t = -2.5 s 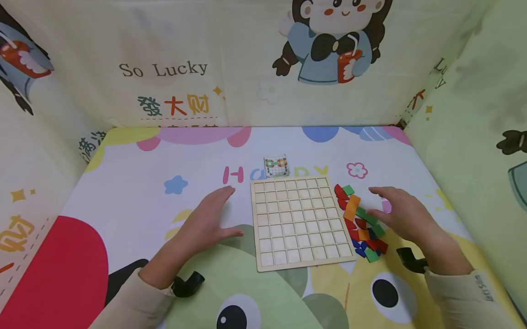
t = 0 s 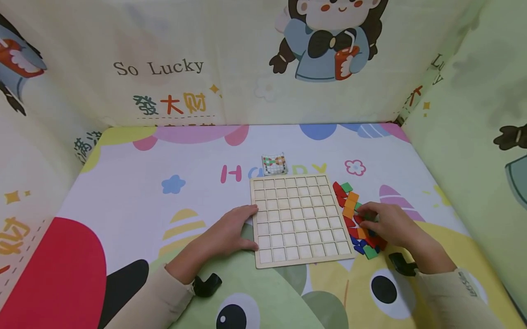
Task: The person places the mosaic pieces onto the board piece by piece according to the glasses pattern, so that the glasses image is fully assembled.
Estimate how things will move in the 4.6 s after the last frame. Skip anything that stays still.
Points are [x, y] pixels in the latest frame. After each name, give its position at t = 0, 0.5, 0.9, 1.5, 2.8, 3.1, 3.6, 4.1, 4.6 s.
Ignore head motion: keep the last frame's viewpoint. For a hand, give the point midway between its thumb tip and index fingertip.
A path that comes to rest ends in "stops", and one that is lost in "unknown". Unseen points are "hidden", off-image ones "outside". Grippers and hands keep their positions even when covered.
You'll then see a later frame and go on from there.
red quarter-circle tile: [358, 219] [358, 218] [357, 217] [358, 218] [281, 192] [268, 192] [262, 192] [259, 193] [258, 195]
right hand: [359, 223] [357, 222] [354, 221] [356, 221] [279, 192] [265, 192] [258, 195] stops

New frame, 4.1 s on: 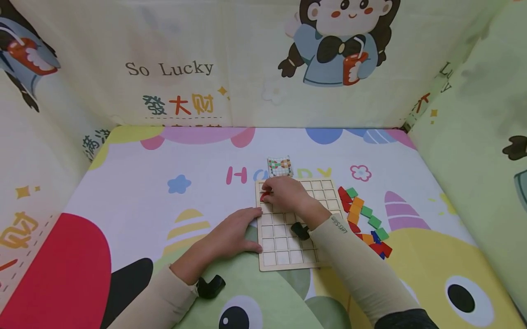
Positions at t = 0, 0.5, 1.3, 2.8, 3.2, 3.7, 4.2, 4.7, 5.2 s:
green square tile: [352, 193] [352, 193] [352, 193] [351, 191] [350, 190] [350, 189] [344, 185] [314, 185] [286, 191]
right hand: [262, 196] [263, 197] [282, 194] [353, 193] [352, 191] [354, 191] [347, 187] [317, 186] [289, 191]

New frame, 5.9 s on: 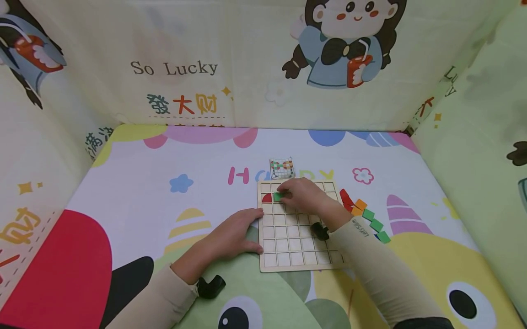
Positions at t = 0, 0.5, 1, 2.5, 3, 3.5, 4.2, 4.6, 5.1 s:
right hand: [279, 197] [278, 198] [277, 200] [343, 192] [347, 191] stops

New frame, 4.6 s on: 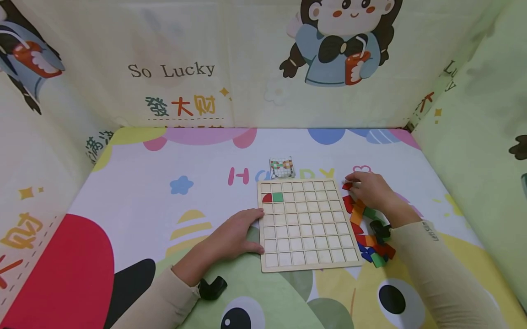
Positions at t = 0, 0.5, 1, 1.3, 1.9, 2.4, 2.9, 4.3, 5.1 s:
red quarter-circle tile: [348, 186] [346, 185] [343, 185] [342, 184] [338, 183] [319, 185] [300, 188] [288, 195] [288, 197]
right hand: [349, 185] [346, 186] [342, 187] [342, 185] [337, 183] [318, 187] [299, 192] [285, 196] [293, 192]

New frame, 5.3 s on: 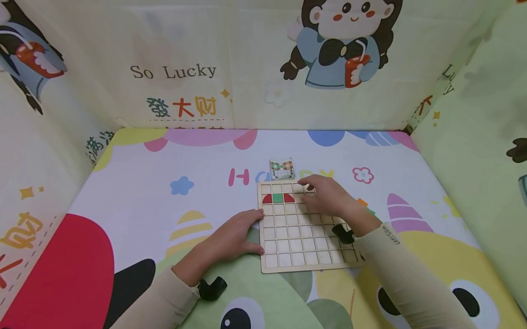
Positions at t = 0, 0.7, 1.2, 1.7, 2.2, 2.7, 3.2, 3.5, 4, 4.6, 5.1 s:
green square tile: [368, 215] [368, 215] [368, 215] [368, 213] [367, 212] [366, 208] [339, 204] [315, 204] [284, 209] [271, 209] [268, 210]
right hand: [301, 191] [350, 194] [369, 211] [371, 217] [371, 216] [369, 211] [341, 206] [318, 206] [284, 210] [270, 212] [268, 210]

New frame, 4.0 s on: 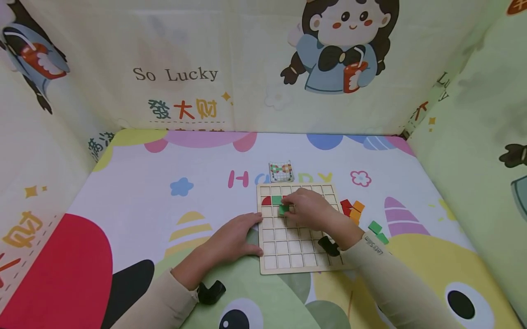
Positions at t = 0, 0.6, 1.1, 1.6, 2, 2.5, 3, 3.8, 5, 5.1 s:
green square tile: [283, 210] [270, 211] stops
right hand: [284, 211] [269, 213] [268, 212] [267, 212] [266, 211] [267, 212] [276, 205] [327, 198] [373, 224] [373, 225]

